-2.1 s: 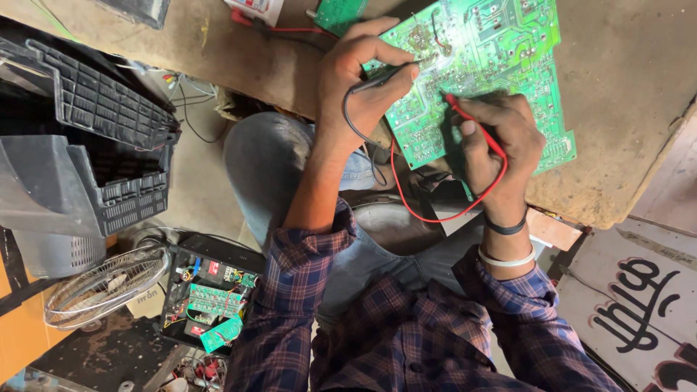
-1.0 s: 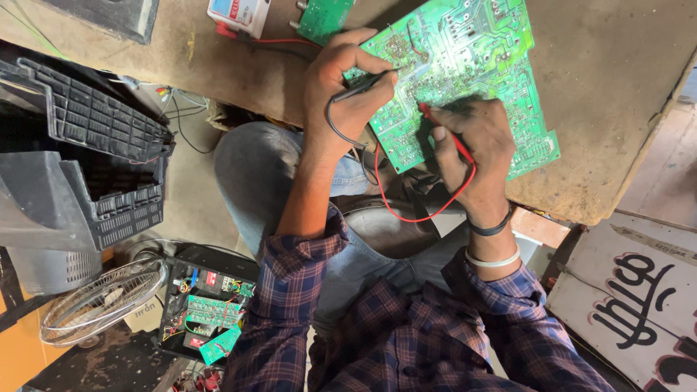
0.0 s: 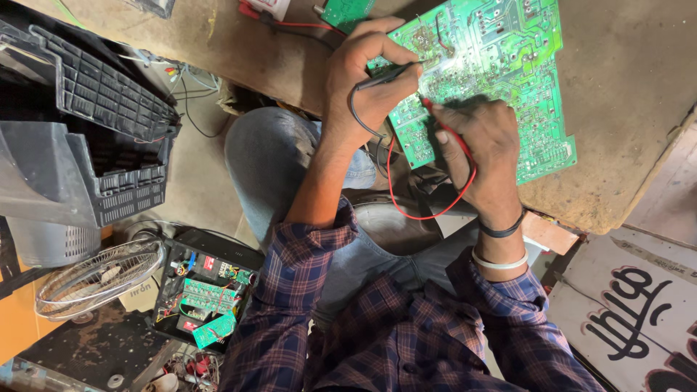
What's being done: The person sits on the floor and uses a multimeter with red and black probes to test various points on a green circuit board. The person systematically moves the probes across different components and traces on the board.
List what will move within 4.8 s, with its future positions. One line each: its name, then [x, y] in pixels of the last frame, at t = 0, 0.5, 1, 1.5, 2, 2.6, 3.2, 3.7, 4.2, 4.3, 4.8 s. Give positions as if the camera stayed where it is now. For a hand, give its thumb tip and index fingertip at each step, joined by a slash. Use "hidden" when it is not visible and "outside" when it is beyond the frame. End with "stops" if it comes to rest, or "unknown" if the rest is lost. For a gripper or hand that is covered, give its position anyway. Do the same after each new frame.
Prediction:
red multimeter probe: [449, 128] [445, 142] [493, 140] [509, 138] [492, 139] [492, 136] [484, 140] [492, 136] stops
right hand: [436, 135]/[436, 111] [429, 144]/[428, 128] [477, 132]/[489, 120] [492, 129]/[500, 118] [472, 137]/[480, 121] [472, 133]/[478, 120] [467, 136]/[472, 123] [478, 131]/[481, 120] [472, 134]/[476, 122] stops

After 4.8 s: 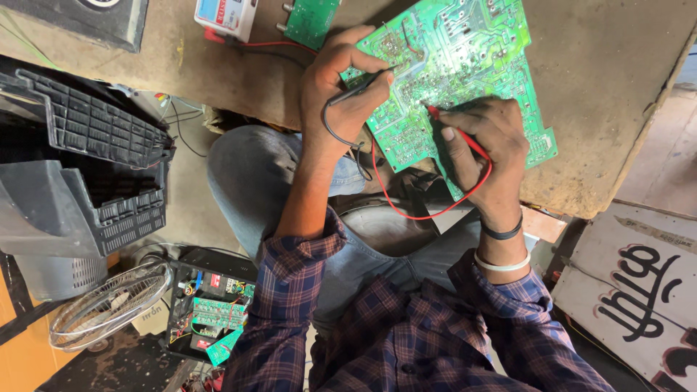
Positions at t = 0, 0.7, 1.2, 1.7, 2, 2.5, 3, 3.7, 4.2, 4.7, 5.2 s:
red multimeter probe: [460, 132] [460, 133] [464, 132] [461, 134] [462, 136] [463, 131] [464, 133] [468, 136] [540, 171] [506, 141] [500, 138]
right hand: [443, 131]/[446, 117] [443, 130]/[445, 120] [448, 128]/[450, 118] [444, 131]/[448, 119] [444, 133]/[446, 121] [446, 128]/[449, 117] [447, 128]/[448, 118] [451, 135]/[454, 123] [533, 159]/[535, 144] [488, 129]/[497, 118] [484, 130]/[487, 114]

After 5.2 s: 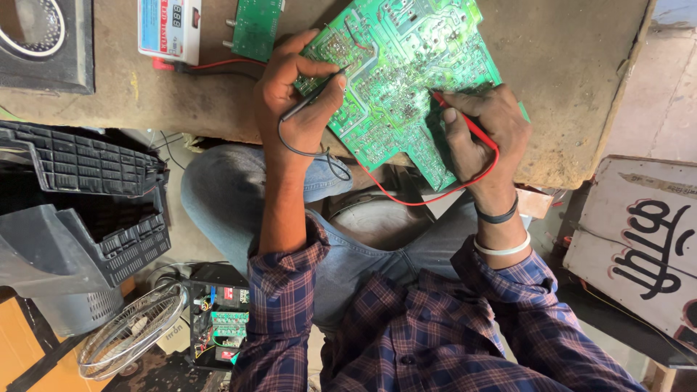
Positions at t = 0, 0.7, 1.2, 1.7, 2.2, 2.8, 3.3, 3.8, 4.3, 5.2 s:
red multimeter probe: [466, 120] [465, 120] [465, 120] [477, 120] [396, 108] [386, 114] [394, 108] [395, 104] [385, 118] [383, 119]
right hand: [449, 114]/[449, 98] [449, 110]/[448, 96] [449, 109]/[449, 99] [458, 108]/[462, 97] [388, 108]/[378, 86] [381, 113]/[369, 93] [386, 108]/[377, 86] [384, 104]/[378, 85] [375, 119]/[368, 100] [375, 119]/[363, 98]

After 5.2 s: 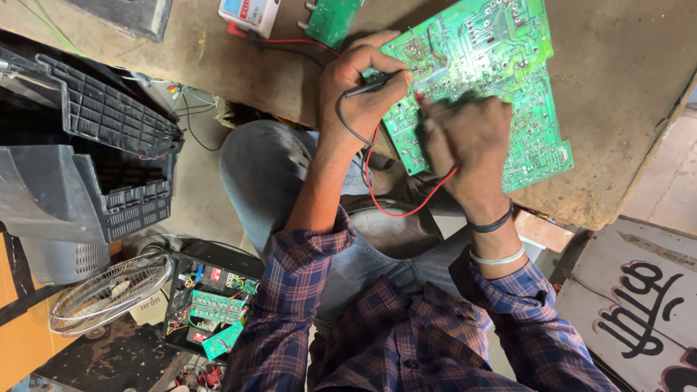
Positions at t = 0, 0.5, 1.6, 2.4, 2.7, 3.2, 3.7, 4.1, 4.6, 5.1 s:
red multimeter probe: [437, 127] [436, 127] [466, 115] [464, 116] [473, 111] [468, 113] [467, 111] [466, 113] [466, 113] [468, 119]
right hand: [427, 126]/[422, 104] [425, 126]/[424, 104] [457, 110]/[457, 91] [454, 114]/[455, 95] [463, 106]/[465, 87] [457, 109]/[460, 91] [455, 106]/[460, 90] [454, 109]/[459, 90] [455, 109]/[458, 91] [459, 114]/[461, 97]

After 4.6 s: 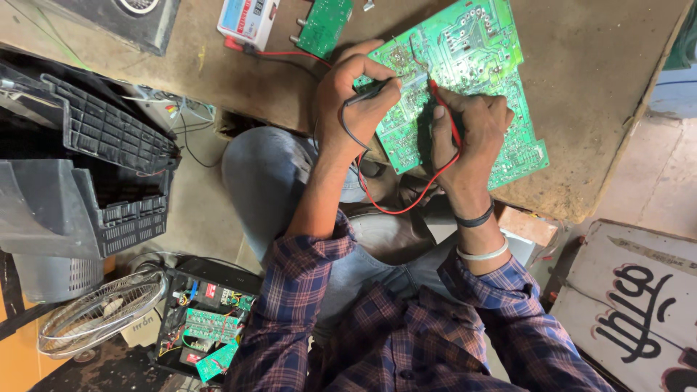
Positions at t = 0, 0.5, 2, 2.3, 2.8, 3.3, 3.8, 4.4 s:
red multimeter probe: [448, 113] [450, 119] [459, 144] [460, 143] [462, 139] [446, 145] [456, 137] [459, 135]
right hand: [437, 110]/[439, 93] [441, 115]/[443, 99] [452, 137]/[452, 134] [448, 138]/[451, 132] [457, 127]/[456, 127] [438, 140]/[443, 136] [448, 126]/[447, 118] [453, 122]/[453, 130]

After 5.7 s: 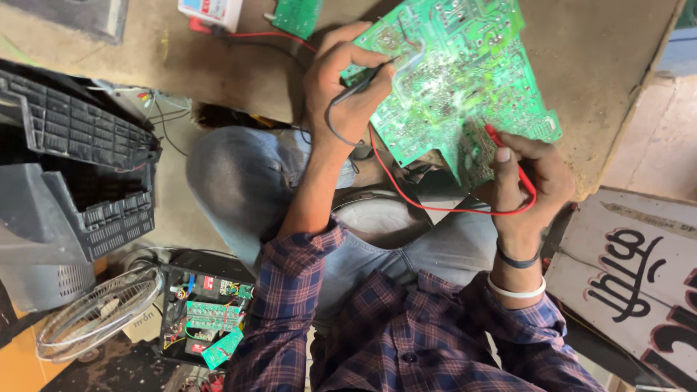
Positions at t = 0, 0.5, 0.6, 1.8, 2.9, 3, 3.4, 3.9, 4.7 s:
red multimeter probe: [511, 159] [511, 135] [501, 133] [493, 134] stops
right hand: [504, 147]/[507, 144] [499, 126]/[503, 125] [492, 122]/[496, 117] [486, 122]/[488, 119] [479, 119]/[487, 120] [480, 119]/[489, 119] [480, 118]/[489, 119] [481, 117]/[488, 120] [481, 115]/[487, 114]

